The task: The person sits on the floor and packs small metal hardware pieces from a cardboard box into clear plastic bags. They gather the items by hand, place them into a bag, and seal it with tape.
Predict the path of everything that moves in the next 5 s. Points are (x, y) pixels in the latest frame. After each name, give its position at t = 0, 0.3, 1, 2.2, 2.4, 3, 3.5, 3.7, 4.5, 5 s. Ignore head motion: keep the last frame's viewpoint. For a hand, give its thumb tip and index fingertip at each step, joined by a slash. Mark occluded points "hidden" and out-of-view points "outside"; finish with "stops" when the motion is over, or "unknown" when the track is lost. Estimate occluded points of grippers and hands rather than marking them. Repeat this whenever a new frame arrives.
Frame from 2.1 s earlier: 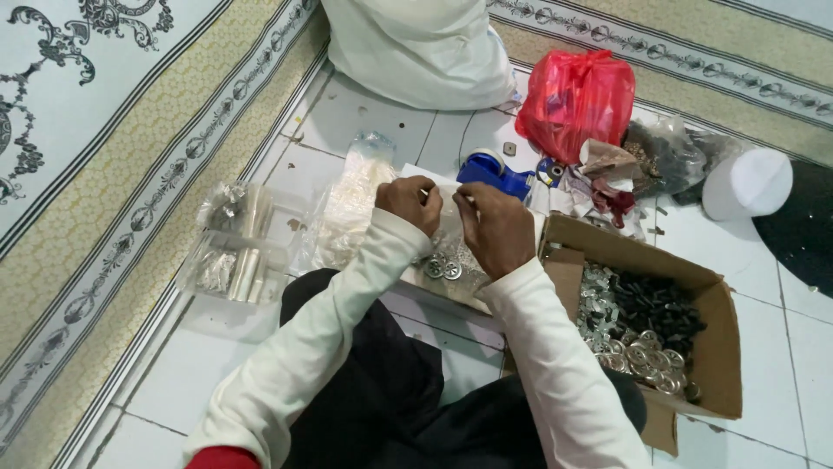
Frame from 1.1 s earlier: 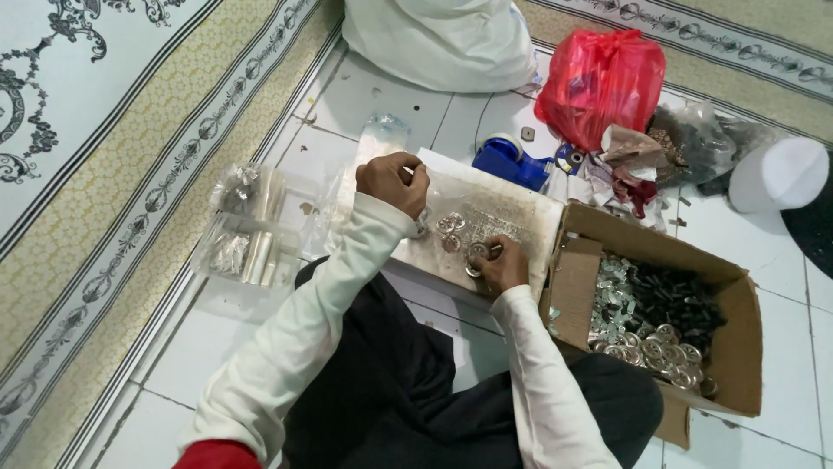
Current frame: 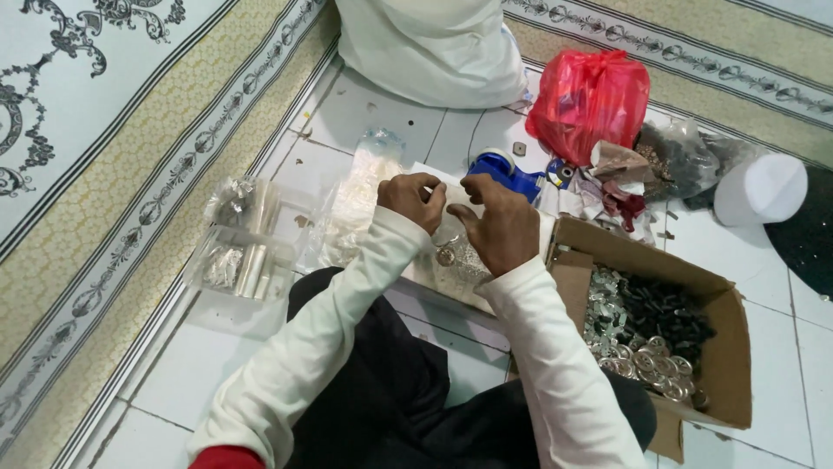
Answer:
clear plastic bag: (444, 227) (422, 219) (429, 223) (448, 235) (448, 236) (443, 229) (459, 251) (461, 248) (462, 246) (513, 188)
silver metal rings: (446, 253) (446, 253) (453, 258) (518, 218) (494, 213) hidden hidden hidden hidden hidden
left hand: (443, 185)/(442, 184) (417, 179)/(417, 179) (419, 187)/(419, 188) (443, 199)/(443, 197) (443, 197)/(443, 197) (430, 177)/(430, 178) (460, 258)/(470, 189) (473, 232)/(475, 218) (461, 225)/(462, 210) (498, 192)/(500, 179)
right hand: (454, 209)/(465, 187) (468, 236)/(471, 199) (450, 278)/(446, 242) (497, 218)/(516, 208) (471, 216)/(487, 197) (463, 214)/(460, 208) (492, 242)/(493, 240) (494, 256)/(498, 246) (488, 229)/(492, 223) (537, 185)/(537, 175)

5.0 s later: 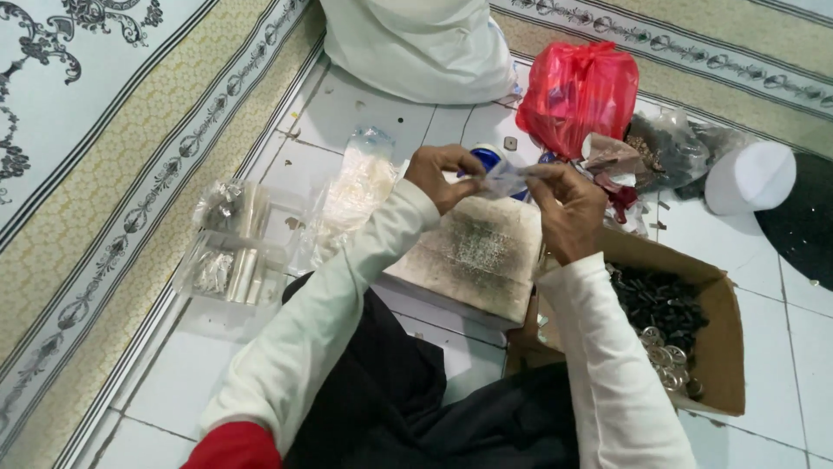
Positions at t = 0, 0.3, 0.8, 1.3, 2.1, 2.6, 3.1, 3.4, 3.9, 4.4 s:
clear plastic bag: (501, 180) (469, 263) (460, 269) (460, 269) (464, 273) (462, 273) (468, 261) stops
left hand: (487, 184)/(488, 171) (441, 293)/(437, 290) (435, 260)/(448, 241) (435, 278)/(448, 262) (429, 300)/(448, 291) (431, 301)/(431, 298) (437, 291)/(439, 291) (435, 291)/(441, 287) (442, 283)/(431, 285) (442, 280)/(427, 285)
right hand: (526, 176)/(525, 166) (475, 313)/(466, 302) (483, 280)/(483, 248) (474, 283)/(473, 258) (486, 336)/(465, 296) (478, 317)/(470, 309) (483, 314)/(475, 301) (476, 308)/(474, 304) (482, 294)/(492, 303) (482, 293)/(491, 305)

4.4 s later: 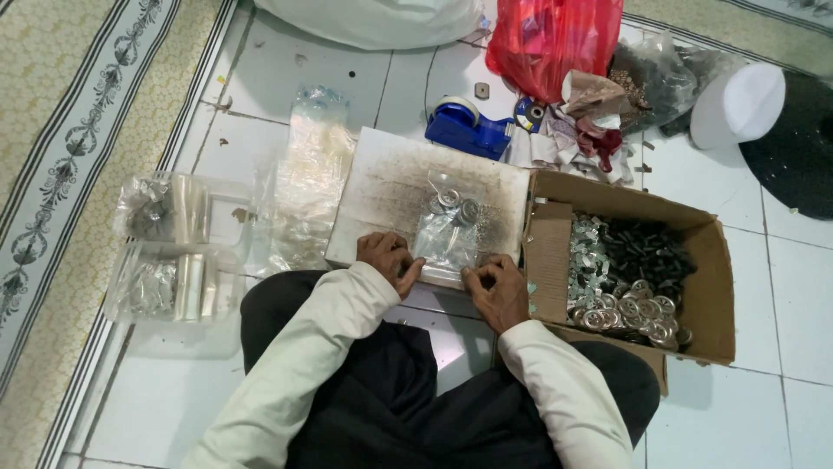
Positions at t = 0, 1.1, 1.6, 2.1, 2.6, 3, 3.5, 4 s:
left hand: (422, 261)/(406, 269) (434, 282)/(427, 275) (434, 278)/(431, 274) (433, 275)/(429, 271) (429, 264)/(431, 259) (432, 259)/(430, 251) (431, 258)/(433, 258) (435, 263)/(430, 260)
right hand: (468, 271)/(478, 282) (461, 275)/(461, 249) (444, 291)/(449, 263) (453, 279)/(451, 274) (462, 269)/(456, 267) (465, 263)/(463, 262) (467, 265)/(469, 256) (455, 273)/(458, 259)

